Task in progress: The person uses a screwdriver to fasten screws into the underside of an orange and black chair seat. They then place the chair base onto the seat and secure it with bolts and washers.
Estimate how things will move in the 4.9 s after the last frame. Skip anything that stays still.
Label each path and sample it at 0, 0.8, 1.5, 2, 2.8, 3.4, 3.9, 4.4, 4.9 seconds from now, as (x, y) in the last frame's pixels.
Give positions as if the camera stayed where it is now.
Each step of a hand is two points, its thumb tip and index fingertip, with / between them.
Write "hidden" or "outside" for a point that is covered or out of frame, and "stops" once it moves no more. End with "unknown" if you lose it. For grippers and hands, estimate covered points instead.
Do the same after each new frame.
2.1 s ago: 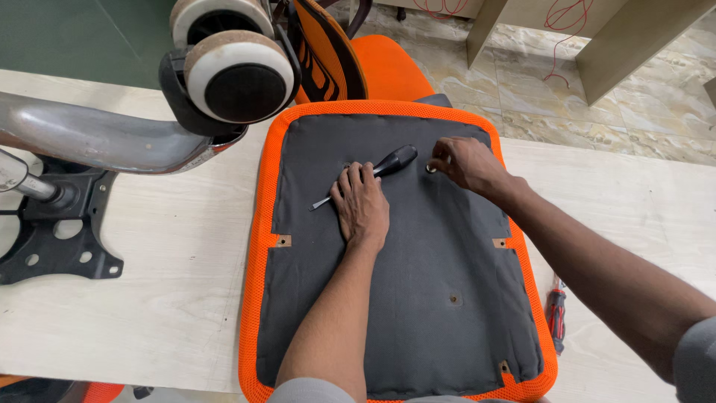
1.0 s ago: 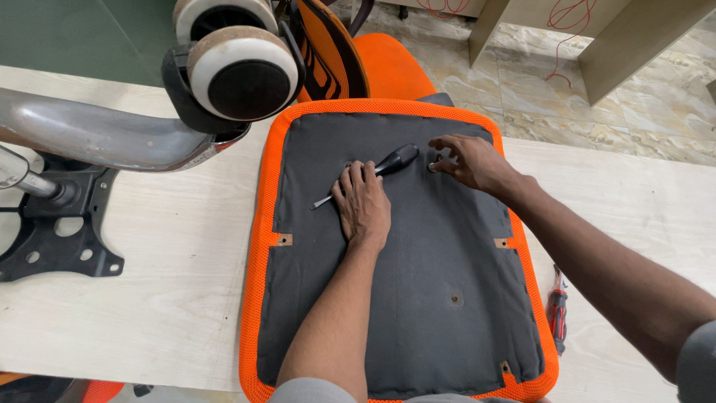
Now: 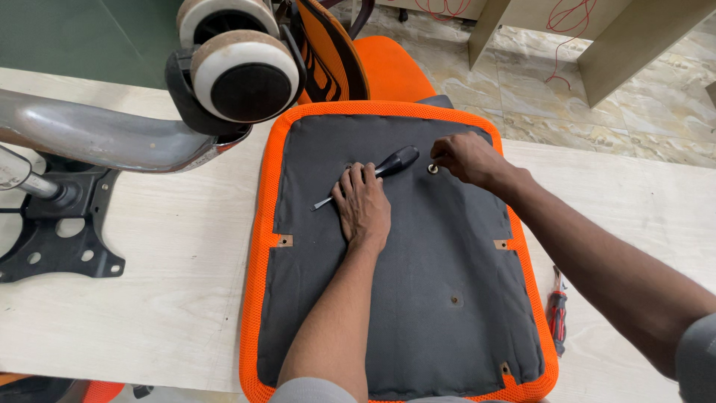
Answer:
orange and black chair seat: (393, 244) (393, 244) (393, 244) (393, 244) (393, 244) (393, 244) (393, 244) (398, 242) (407, 248)
black-handled screwdriver: (379, 170) (380, 170) (378, 169) (382, 168) (531, 266) (524, 261) (520, 266) (272, 284) (244, 297)
metal bolt with washer: (433, 168) (433, 160) (427, 164) (496, 213) (599, 286) (600, 289) (603, 301) (603, 301) hidden
left hand: (380, 181)/(370, 166) (381, 180)/(370, 165) (379, 180)/(369, 165) (382, 177)/(374, 164) (536, 275)/(526, 258) (528, 269)/(518, 252) (520, 277)/(509, 257) (281, 296)/(257, 295) (252, 300)/(245, 299)
right hand: (438, 163)/(438, 161) (442, 152)/(440, 157) (426, 167)/(433, 164) (439, 197)/(448, 205) (588, 283)/(586, 282) (590, 291)/(589, 281) (546, 275)/(544, 256) (515, 267)/(524, 281) (513, 266)/(523, 276)

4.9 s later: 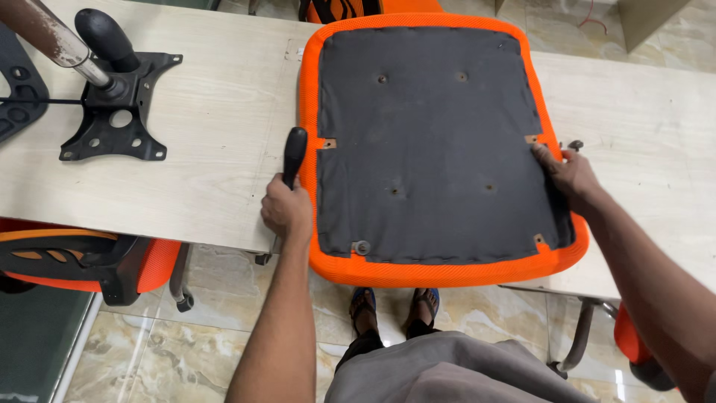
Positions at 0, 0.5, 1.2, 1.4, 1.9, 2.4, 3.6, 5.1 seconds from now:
black-handled screwdriver: (289, 177) (301, 181) (411, 49) (428, 20) outside (401, 5) (397, 7) (399, 1)
left hand: (296, 178)/(290, 180) (308, 181)/(306, 190) (402, 88)/(392, 61) (384, 87)/(381, 72) (375, 79)/(377, 73) (376, 80)/(375, 71) (392, 69)/(394, 70) (393, 72)/(391, 73)
right hand: (535, 145)/(545, 164) (546, 155)/(572, 164) (426, 14)/(423, 16) outside outside outside outside outside

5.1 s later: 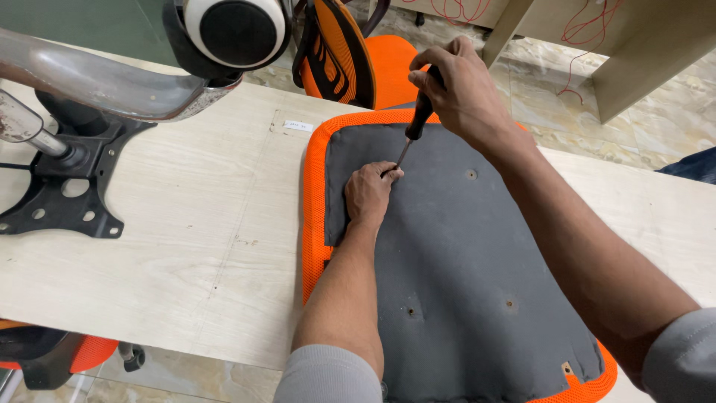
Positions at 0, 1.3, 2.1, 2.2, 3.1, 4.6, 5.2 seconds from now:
left hand: (400, 172)/(397, 170) (401, 174)/(397, 171) (402, 163)/(401, 157) (405, 157)/(404, 154) (408, 149)/(405, 149) stops
right hand: (417, 78)/(419, 64) (416, 77)/(420, 72) (429, 78)/(427, 75) (423, 69)/(426, 78) (421, 90)/(399, 76) (410, 91)/(415, 60) (421, 98)/(410, 71)

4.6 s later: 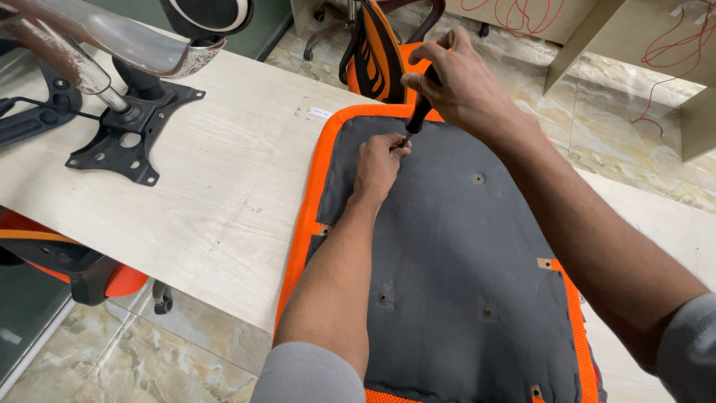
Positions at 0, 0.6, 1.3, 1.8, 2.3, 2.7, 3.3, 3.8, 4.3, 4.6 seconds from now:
black-handled screwdriver: (420, 113) (411, 113) (404, 112) (407, 114) (379, 94) (362, 162) (360, 167) stops
left hand: (409, 146)/(409, 144) (410, 146)/(410, 144) (410, 149)/(404, 150) (406, 147)/(403, 149) (373, 132)/(370, 134) (356, 179)/(350, 184) (355, 183)/(349, 188) stops
right hand: (406, 86)/(415, 57) (412, 92)/(403, 66) (408, 88)/(392, 62) (415, 92)/(387, 56) (423, 58)/(416, 54) (392, 171)/(398, 165) (394, 170)/(391, 161) (394, 174)/(396, 170) (401, 170)/(388, 163) (392, 169)/(387, 165)

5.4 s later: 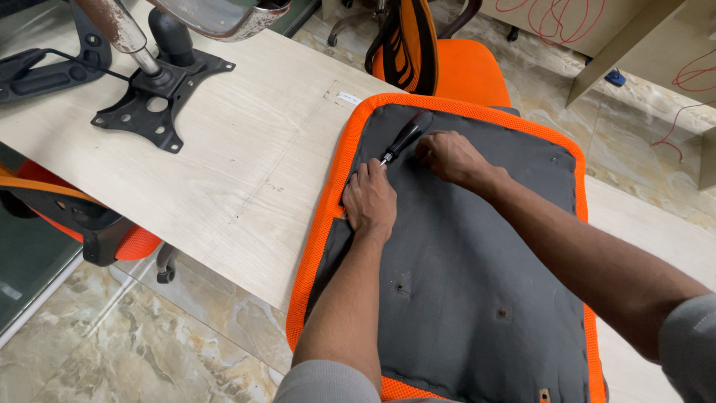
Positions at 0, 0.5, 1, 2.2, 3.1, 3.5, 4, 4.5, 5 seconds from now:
right hand: (425, 156)/(419, 154) (425, 160)/(421, 150) (424, 160)/(432, 157) (424, 156)/(423, 154) (426, 160)/(422, 150) (426, 160)/(421, 145) (423, 159)/(429, 158) stops

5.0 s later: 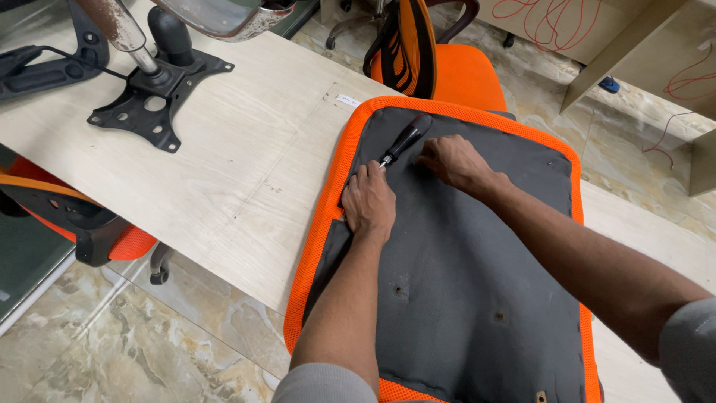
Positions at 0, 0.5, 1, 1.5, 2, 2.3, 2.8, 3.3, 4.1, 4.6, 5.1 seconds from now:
black-handled screwdriver: (390, 156) (390, 156) (391, 155) (390, 155) (390, 155) (390, 155) (390, 156) (392, 154) (429, 179) (493, 240) (484, 243)
metal bolt with washer: (422, 160) (422, 160) (422, 161) (421, 162) (421, 162) (421, 160) (422, 161) (417, 165) (615, 301) (618, 321) hidden
left hand: (383, 170)/(378, 175) (384, 170)/(378, 176) (384, 171)/(378, 176) (383, 170)/(378, 175) (382, 170)/(378, 176) (383, 170)/(378, 175) (383, 170)/(378, 176) (384, 169)/(379, 175) (415, 198)/(412, 202) (473, 263)/(467, 265) (469, 272)/(464, 272)
right hand: (421, 161)/(428, 160) (423, 163)/(430, 161) (422, 162)/(424, 157) (423, 162)/(418, 156) (427, 161)/(417, 159) (420, 165)/(429, 152) (422, 164)/(413, 147) (415, 168)/(420, 163) (621, 291)/(625, 292) (584, 321)/(617, 295) (595, 311)/(601, 285)

